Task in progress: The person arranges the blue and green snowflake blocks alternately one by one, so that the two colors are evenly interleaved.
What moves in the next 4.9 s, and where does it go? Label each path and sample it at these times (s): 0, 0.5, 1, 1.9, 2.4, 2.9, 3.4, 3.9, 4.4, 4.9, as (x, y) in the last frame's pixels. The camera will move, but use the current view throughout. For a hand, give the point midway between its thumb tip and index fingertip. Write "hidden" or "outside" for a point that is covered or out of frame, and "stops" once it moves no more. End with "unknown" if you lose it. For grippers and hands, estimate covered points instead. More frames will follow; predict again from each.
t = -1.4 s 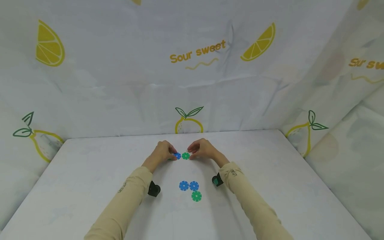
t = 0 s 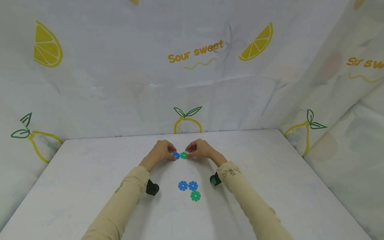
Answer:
blue snowflake block: (193, 186) (193, 186) (193, 186) (193, 186) (193, 186) (193, 186) (193, 186) (195, 179) (203, 168) (206, 157)
right hand: (191, 154) (201, 155) (206, 179) (203, 190) (201, 185) (197, 187) (197, 187) (199, 180) (209, 169) (212, 157)

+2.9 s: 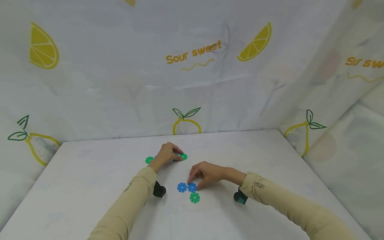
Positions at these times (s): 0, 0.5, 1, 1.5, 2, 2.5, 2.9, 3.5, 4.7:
blue snowflake block: (192, 187) (193, 188) (194, 181) (203, 170) (206, 158) (196, 154) (193, 156) stops
right hand: (196, 188) (197, 188) (199, 181) (208, 170) (212, 159) (203, 155) (199, 156) stops

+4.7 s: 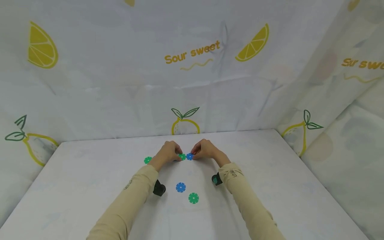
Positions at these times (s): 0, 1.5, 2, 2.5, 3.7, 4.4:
green snowflake block: (194, 198) (194, 198) (194, 198) (193, 198) (194, 198) (200, 180)
right hand: (197, 157) (202, 179) (198, 204) (200, 202) (197, 198) (205, 181)

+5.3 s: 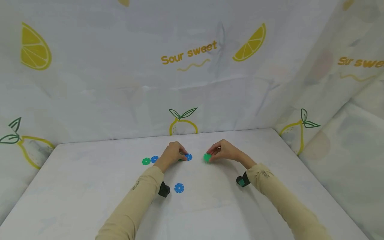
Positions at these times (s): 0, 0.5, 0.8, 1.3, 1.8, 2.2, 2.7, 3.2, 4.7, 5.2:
green snowflake block: (207, 157) (205, 155) (201, 154) (197, 155) stops
left hand: (191, 158) (191, 157) (191, 158) (191, 157) (191, 157) (191, 157) (191, 157) (193, 157) (199, 157) (199, 157)
right hand: (214, 159) (210, 155) (207, 155) (203, 156) (201, 157) (201, 157) (201, 157) (202, 155) (193, 188) (192, 187)

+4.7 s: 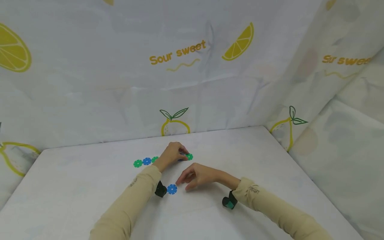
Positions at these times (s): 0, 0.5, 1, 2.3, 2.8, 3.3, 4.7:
blue snowflake block: (172, 189) (172, 189) (172, 189) (172, 189) (172, 189) (172, 189) (186, 209)
right hand: (186, 188) (185, 187) (182, 188) (190, 203) (195, 206) (191, 208) (188, 210)

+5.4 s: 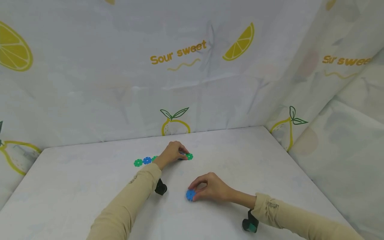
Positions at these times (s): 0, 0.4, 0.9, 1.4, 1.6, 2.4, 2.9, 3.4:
blue snowflake block: (190, 195) (197, 179) (204, 164) (202, 156) (201, 152) (198, 155) stops
right hand: (196, 195) (202, 179) (209, 164) (208, 155) (207, 152) (203, 154) stops

